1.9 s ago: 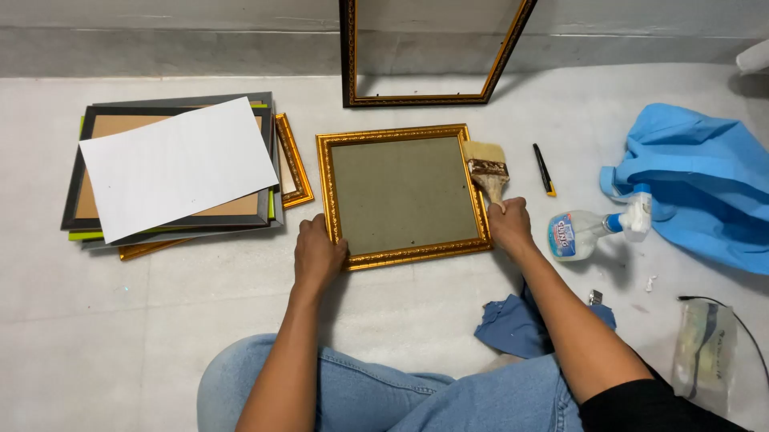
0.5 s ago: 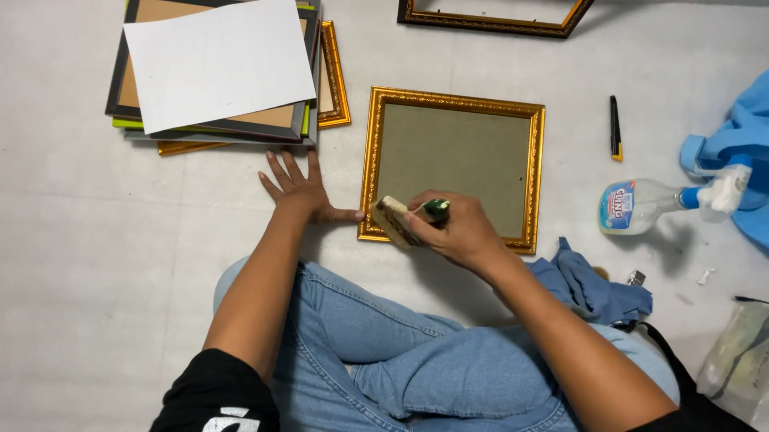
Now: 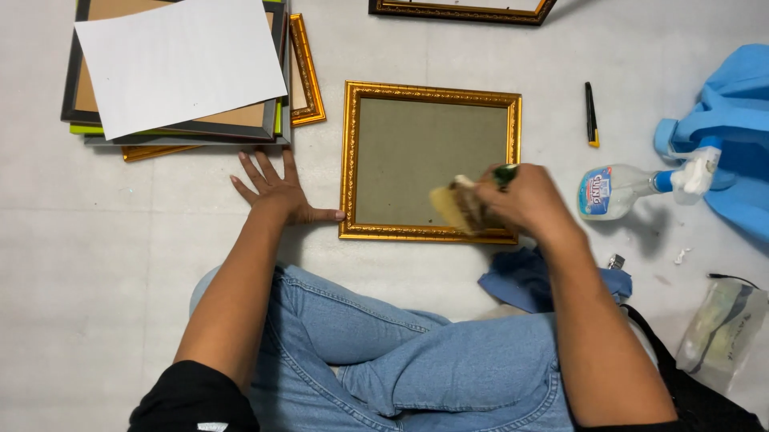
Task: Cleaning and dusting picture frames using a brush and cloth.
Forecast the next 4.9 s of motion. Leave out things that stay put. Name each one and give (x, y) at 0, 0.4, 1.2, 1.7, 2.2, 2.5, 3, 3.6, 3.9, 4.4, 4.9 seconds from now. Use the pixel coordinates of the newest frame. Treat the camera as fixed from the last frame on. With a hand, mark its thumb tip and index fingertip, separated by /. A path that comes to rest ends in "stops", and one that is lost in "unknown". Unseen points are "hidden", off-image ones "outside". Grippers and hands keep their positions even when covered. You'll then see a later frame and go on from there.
wide paintbrush with green-tipped handle: (471, 200) (479, 193) (385, 113) (392, 103) (500, 102) (511, 102) (521, 136) (502, 208) (359, 239) (549, 223) (557, 213)
left hand: (346, 215)/(286, 152) (348, 214)/(289, 152) (347, 215)/(294, 152) (349, 216)/(298, 150) (352, 213)/(299, 150) (352, 213)/(296, 150) (354, 210)/(300, 148) stops
right hand: (478, 196)/(491, 205) (494, 185)/(492, 188) (380, 104)/(387, 109) (391, 90)/(399, 110) (516, 112)/(517, 99) (524, 102)/(529, 93) (526, 147)/(527, 139) (518, 207)/(516, 200) (375, 260)/(370, 244) (560, 229)/(562, 219) (566, 208)/(569, 218)

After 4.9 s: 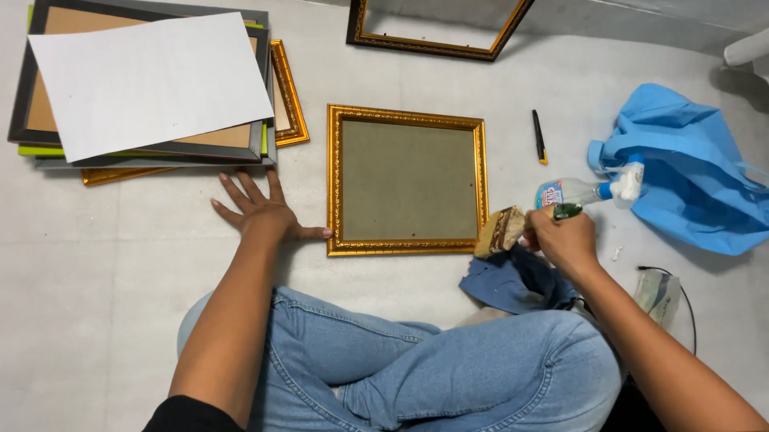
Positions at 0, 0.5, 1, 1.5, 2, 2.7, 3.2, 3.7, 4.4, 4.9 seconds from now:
wide paintbrush with green-tipped handle: (514, 227) (501, 108) (478, 110) (371, 98) (356, 144) (346, 112) (365, 252) (450, 247) (508, 181) (444, 111)
left hand: (331, 232)/(272, 173) (334, 236)/(273, 177) (333, 238)/(272, 178) (332, 237)/(272, 178) (312, 193)/(271, 176) (311, 183)/(271, 176) (326, 201)/(269, 173) (335, 223)/(270, 170) (338, 224)/(273, 172) (341, 228)/(277, 177)
right hand: (522, 223)/(524, 231) (520, 95)/(516, 106) (485, 92)/(488, 108) (364, 71)/(373, 86) (350, 126)/(368, 150) (339, 105)/(348, 110) (385, 269)/(377, 260) (469, 259)/(462, 251) (522, 170)/(514, 173) (441, 98)/(450, 108)

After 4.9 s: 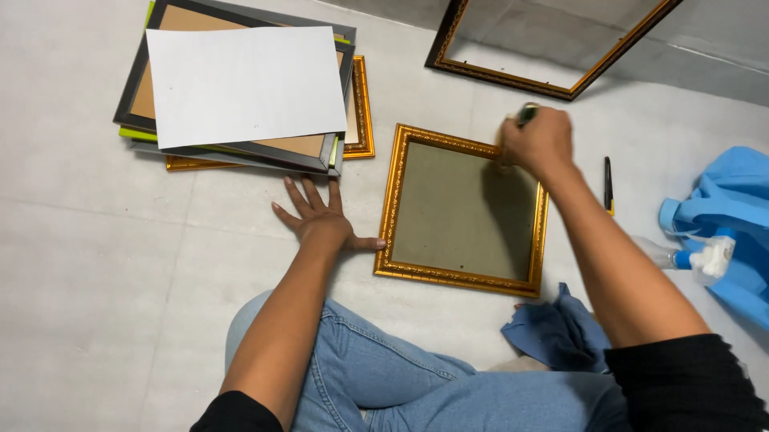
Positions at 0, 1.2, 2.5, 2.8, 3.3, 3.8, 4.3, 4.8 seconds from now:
wide paintbrush with green-tipped handle: (509, 138) (580, 206) (585, 197) stops
small gray-blue cloth: (556, 332) (556, 332) (495, 187) (494, 189) (510, 199) (530, 232) (571, 205) (553, 184)
left hand: (387, 244)/(333, 183) (386, 231)/(332, 168) (501, 163)/(503, 157) (472, 155)/(479, 147) (481, 180)/(488, 166) (523, 228)/(507, 238) (419, 183)/(395, 143) (397, 184)/(391, 144)
right hand: (511, 126)/(518, 137) (571, 267)/(577, 227) (527, 189)/(537, 168) (523, 213)/(526, 191) (539, 199)/(543, 204) (547, 197)/(535, 173) (568, 173)/(567, 155) (532, 143)/(534, 134)

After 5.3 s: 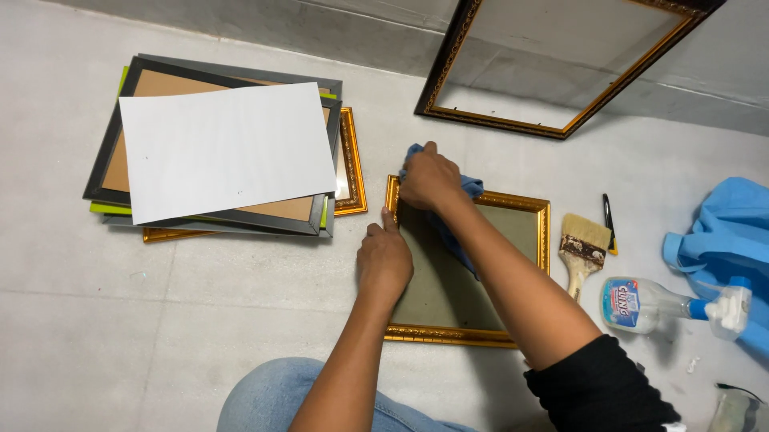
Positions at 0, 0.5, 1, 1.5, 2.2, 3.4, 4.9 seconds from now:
wide paintbrush with green-tipped handle: (582, 257) (582, 257) (582, 257) (582, 257) (582, 257) (582, 257) (563, 260)
small gray-blue cloth: (447, 210) (482, 222) (568, 229) (573, 230) (598, 358) (410, 264) (604, 368)
left hand: (390, 256)/(381, 213) (395, 266)/(378, 216) (397, 268)/(376, 219) (394, 265)/(373, 215) (393, 256)/(375, 208) (362, 245)/(361, 229) (392, 265)/(361, 254)
right hand: (406, 185)/(409, 176) (463, 194)/(456, 186) (559, 208)/(558, 200) (555, 239)/(541, 226) (571, 367)/(558, 353) (390, 217)/(386, 210) (544, 300)/(560, 299)

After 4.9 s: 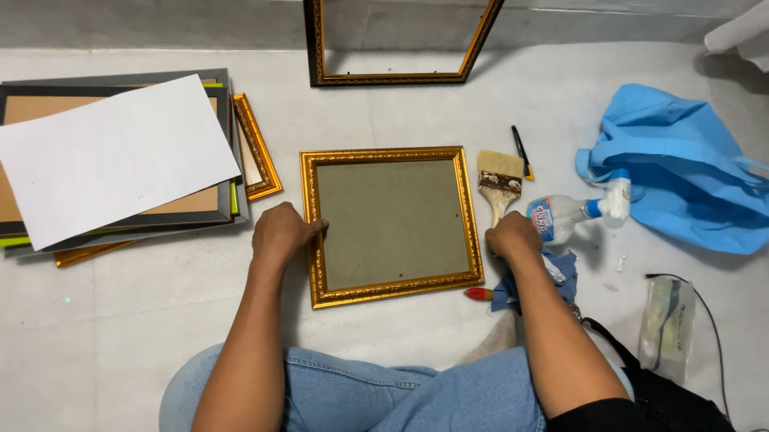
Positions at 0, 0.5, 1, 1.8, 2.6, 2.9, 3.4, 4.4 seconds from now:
wide paintbrush with green-tipped handle: (499, 192) (508, 167) (453, 189) (435, 234) (346, 292) (334, 186) (330, 300) (448, 229)
left hand: (325, 227)/(297, 225) (326, 230)/(307, 241) (329, 233)/(306, 229) (326, 237)/(306, 235) (317, 226)/(303, 230) stops
right hand: (492, 234)/(508, 230) (531, 185)/(529, 170) (473, 182)/(471, 181) (452, 228)/(455, 231) (360, 289)/(362, 285) (331, 190)/(340, 187) (358, 304)/(342, 293) (472, 229)/(463, 222)

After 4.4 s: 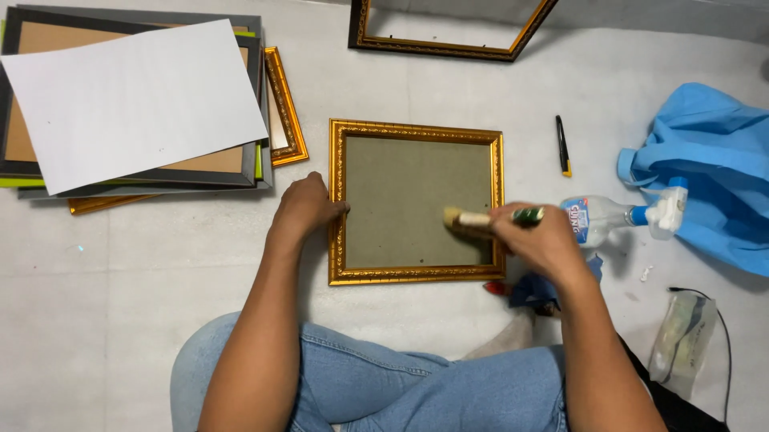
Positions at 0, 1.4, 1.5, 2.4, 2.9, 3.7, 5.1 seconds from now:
wide paintbrush with green-tipped handle: (481, 222) (369, 144) (366, 143) (360, 224) (492, 229) (497, 217) (468, 144)
left hand: (343, 208)/(322, 196) (326, 209)/(318, 195) (325, 208)/(318, 194) (325, 196)/(318, 197) (338, 206)/(317, 188) (336, 192)/(317, 188) (339, 196)/(314, 189)
right hand: (503, 225)/(493, 216) (378, 147)/(373, 135) (378, 147)/(372, 134) (373, 235)/(373, 218) (507, 231)/(517, 241) (506, 206)/(509, 215) (482, 127)/(487, 143)

